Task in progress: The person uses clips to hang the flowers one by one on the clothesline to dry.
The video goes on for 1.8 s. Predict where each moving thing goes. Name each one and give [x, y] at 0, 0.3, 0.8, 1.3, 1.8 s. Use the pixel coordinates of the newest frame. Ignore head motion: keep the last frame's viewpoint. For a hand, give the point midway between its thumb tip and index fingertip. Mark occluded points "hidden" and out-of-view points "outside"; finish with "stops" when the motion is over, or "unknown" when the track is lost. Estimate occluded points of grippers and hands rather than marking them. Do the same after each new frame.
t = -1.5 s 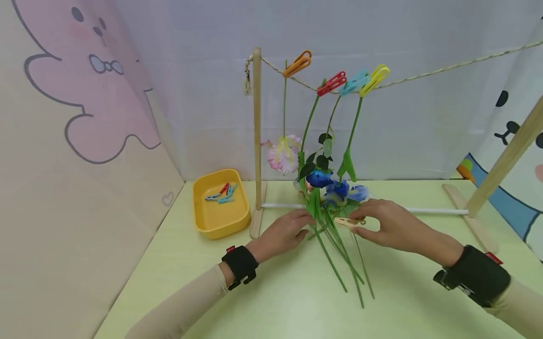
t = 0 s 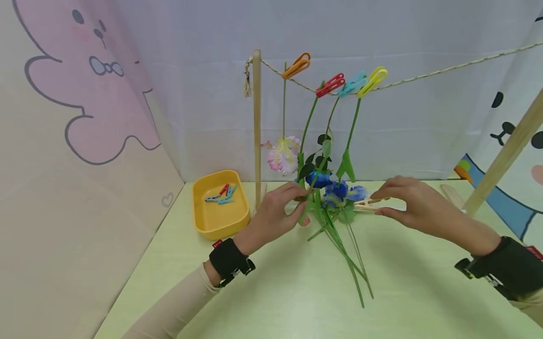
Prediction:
beige clothespin: [367, 205] [377, 195] [396, 155] [418, 90] [415, 70]
pink tulip: [310, 200] [322, 189] [348, 175] [366, 162] [366, 152]
left hand: [308, 203] [321, 204] [344, 192] [365, 175] [365, 162]
right hand: [374, 208] [380, 199] [406, 157] [441, 88] [437, 61]

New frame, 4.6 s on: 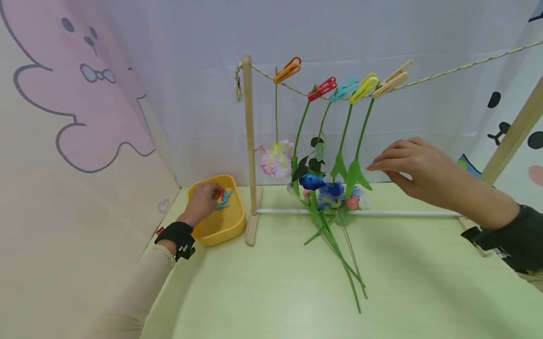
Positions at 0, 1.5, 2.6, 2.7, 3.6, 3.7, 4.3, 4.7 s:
light blue clothespin: [222, 205] [238, 196] [323, 244] [325, 243] [351, 223] [352, 222] [355, 222] [357, 221]
yellow tulip: [334, 244] [334, 244] [334, 244] [334, 244] [334, 244] [334, 244] [333, 247] [346, 247]
left hand: [218, 195] [238, 198] [319, 245] [321, 245] [323, 235] [322, 234] [319, 235] [327, 240]
right hand: [376, 173] [356, 203] [327, 246] [328, 244] [356, 223] [356, 223] [360, 224] [363, 222]

